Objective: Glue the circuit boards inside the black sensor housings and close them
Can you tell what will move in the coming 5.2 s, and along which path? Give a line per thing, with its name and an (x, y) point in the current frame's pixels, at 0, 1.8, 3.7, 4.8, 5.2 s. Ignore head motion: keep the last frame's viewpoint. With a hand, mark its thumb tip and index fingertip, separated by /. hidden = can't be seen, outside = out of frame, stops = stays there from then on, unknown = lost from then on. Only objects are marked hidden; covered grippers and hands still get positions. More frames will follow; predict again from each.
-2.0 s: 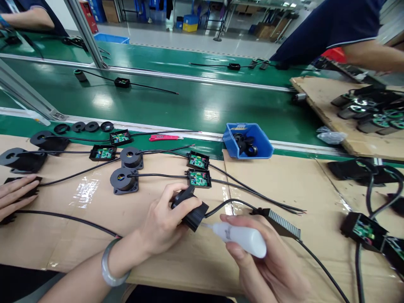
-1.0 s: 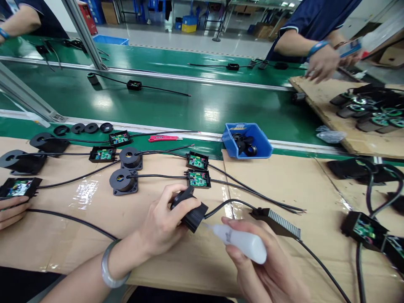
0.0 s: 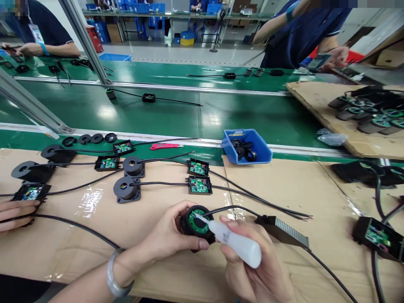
white glue bottle: (239, 242) (206, 144) (209, 145) stops
black sensor housing with cable: (198, 223) (185, 216) (183, 215) (190, 223) (190, 227)
round black housing cap: hidden hidden (162, 204) (184, 211) (188, 223)
left hand: (213, 251)/(204, 216) (187, 228)/(198, 200) (162, 208)/(162, 186) (187, 221)/(189, 198) (183, 234)/(193, 218)
right hand: (224, 237)/(228, 223) (199, 141)/(201, 141) (206, 214)/(210, 200) (200, 235)/(203, 216) (201, 235)/(203, 214)

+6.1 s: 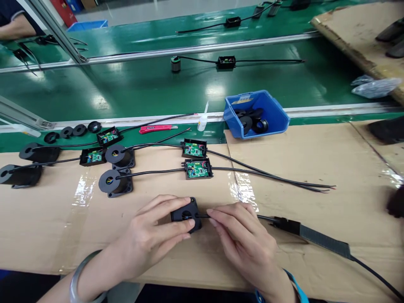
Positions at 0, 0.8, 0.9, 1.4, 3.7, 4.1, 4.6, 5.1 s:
black sensor housing with cable: (186, 215) (188, 215) (188, 214) (188, 214) hidden (191, 233) (175, 216) (181, 209)
round black housing cap: (184, 215) (185, 214) (186, 214) (184, 213) hidden hidden (186, 185) (186, 185)
right hand: (219, 216)/(207, 216) (221, 217)/(206, 214) (221, 217)/(207, 214) (226, 222)/(211, 218) unknown

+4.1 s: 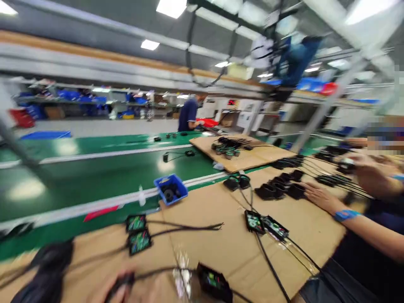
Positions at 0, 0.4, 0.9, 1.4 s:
black sensor housing with cable: (121, 286) outside (128, 299) outside
right hand: (189, 220)/(191, 207) outside/(131, 295) outside/(144, 266) outside/(136, 290)

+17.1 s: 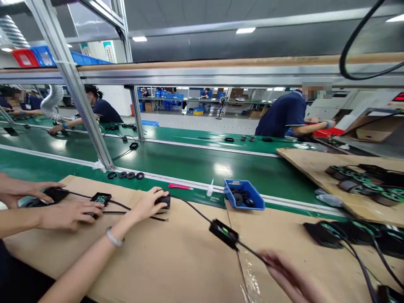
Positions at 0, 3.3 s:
black sensor housing with cable: (162, 201) (156, 192)
round black housing cap: (163, 199) (156, 188)
black sensor housing with cable: (322, 234) (176, 232)
left hand: (165, 204)/(169, 196) (178, 246)/(178, 226)

